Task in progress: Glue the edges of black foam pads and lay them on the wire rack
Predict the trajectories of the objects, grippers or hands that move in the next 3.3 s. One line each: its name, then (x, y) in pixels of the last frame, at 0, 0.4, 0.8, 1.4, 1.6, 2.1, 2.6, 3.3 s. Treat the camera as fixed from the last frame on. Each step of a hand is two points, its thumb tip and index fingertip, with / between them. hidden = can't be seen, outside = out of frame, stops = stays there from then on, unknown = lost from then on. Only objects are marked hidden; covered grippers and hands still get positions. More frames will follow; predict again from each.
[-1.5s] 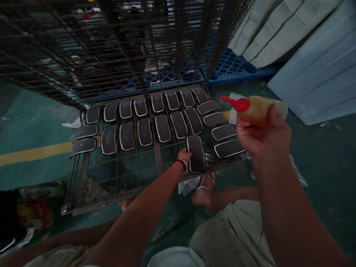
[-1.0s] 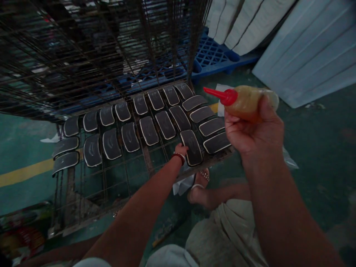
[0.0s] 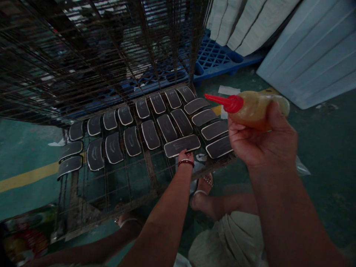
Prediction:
glue squeeze bottle with red nozzle: (255, 109) (252, 109) (251, 110) (251, 112) (250, 111) (249, 111) (249, 110) (246, 111)
right hand: (273, 98)/(266, 100) (271, 98)/(262, 101) (272, 98)/(263, 100) (271, 99)/(262, 98) (272, 98)/(258, 98) (266, 99)/(259, 99) (265, 98)/(259, 98) (265, 99)/(256, 98)

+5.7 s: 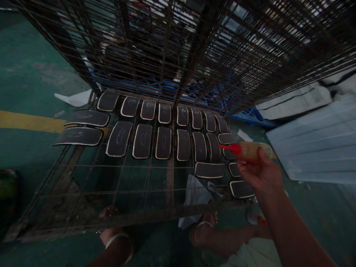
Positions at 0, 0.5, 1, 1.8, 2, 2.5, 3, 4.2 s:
glue squeeze bottle with red nozzle: (251, 152) (256, 157) (290, 179) (301, 209) (302, 210) (304, 217) (304, 206) (283, 226)
black foam pad with white edge: hidden hidden hidden outside outside outside (199, 248) (196, 239)
right hand: (257, 148)/(255, 145) (268, 152)/(263, 151) (310, 176)/(297, 168) (319, 220)/(298, 190) (321, 222)/(294, 191) (325, 228)/(293, 193) (325, 210)/(301, 189) (299, 229)/(282, 205)

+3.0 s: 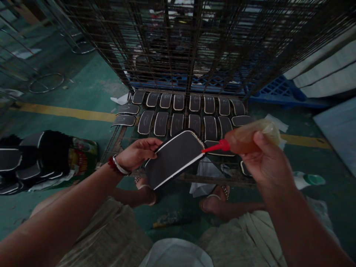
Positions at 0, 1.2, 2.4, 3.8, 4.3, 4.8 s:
glue squeeze bottle with red nozzle: (249, 137) (227, 148) (234, 141) (203, 137) (197, 131) (204, 174)
black foam pad with white edge: (174, 159) (174, 157) (169, 135) (173, 102) (175, 108) (173, 160)
left hand: (158, 159)/(165, 148) (162, 153)/(166, 142) (158, 136)/(156, 126) (173, 113)/(169, 114) (188, 125)/(184, 124) (158, 142)/(159, 145)
right hand: (254, 133)/(254, 129) (231, 144)/(232, 139) (237, 139)/(246, 127) (214, 128)/(209, 124) (209, 121)/(205, 118) (208, 163)/(203, 155)

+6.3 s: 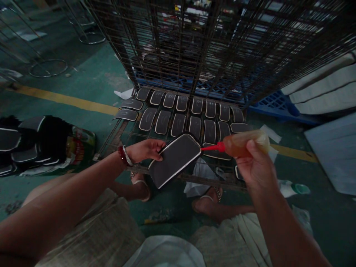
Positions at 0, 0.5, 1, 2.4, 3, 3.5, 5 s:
glue squeeze bottle with red nozzle: (243, 145) (234, 147) (226, 151) (219, 158) (220, 142) (223, 147) (280, 140)
black foam pad with white edge: (175, 161) (174, 160) (173, 160) (165, 147) (178, 164) (174, 164) (187, 146)
left hand: (164, 163)/(169, 155) (164, 160)/(168, 151) (167, 157)/(168, 149) (161, 140)/(166, 134) (175, 158)/(180, 151) (171, 158)/(176, 151) (183, 149)/(184, 149)
right hand: (247, 140)/(250, 136) (239, 142)/(240, 139) (230, 148)/(233, 143) (219, 158)/(224, 148) (222, 139)/(230, 134) (223, 148)/(234, 138) (293, 136)/(289, 134)

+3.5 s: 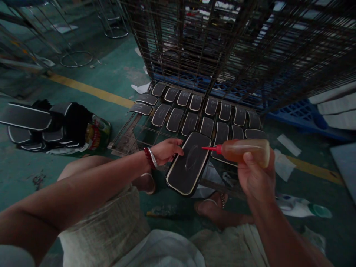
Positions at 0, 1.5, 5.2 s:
glue squeeze bottle with red nozzle: (243, 152) (309, 154) (266, 139)
black foam pad with white edge: (189, 163) (200, 146) (197, 146)
black foam pad with white edge: (26, 116) (26, 116) (110, 112)
left hand: (184, 156)/(190, 150) (192, 149)/(193, 149) (115, 111)/(118, 103)
right hand: (243, 154)/(255, 144) (327, 151)/(322, 148) (275, 136)/(274, 131)

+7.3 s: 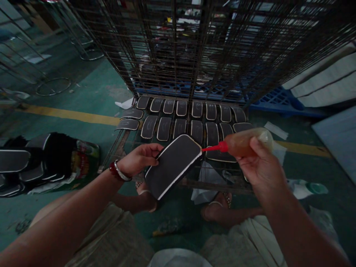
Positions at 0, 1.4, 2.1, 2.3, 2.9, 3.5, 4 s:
glue squeeze bottle with red nozzle: (246, 142) (222, 158) (222, 158) (231, 148) (231, 141) (236, 138) (211, 144)
black foam pad with white edge: (173, 166) (171, 164) (166, 153) (169, 142) (174, 131) (174, 132) (171, 110)
left hand: (160, 166)/(166, 154) (162, 157)/(165, 147) (158, 146)/(158, 139) (158, 140)/(160, 131) (161, 133)/(155, 127) (163, 133)/(159, 125) (167, 120)/(164, 117)
right hand: (249, 137)/(249, 134) (223, 155)/(226, 145) (225, 158)/(228, 143) (234, 146)/(239, 134) (235, 139)/(241, 128) (235, 138)/(248, 125) (219, 136)/(213, 133)

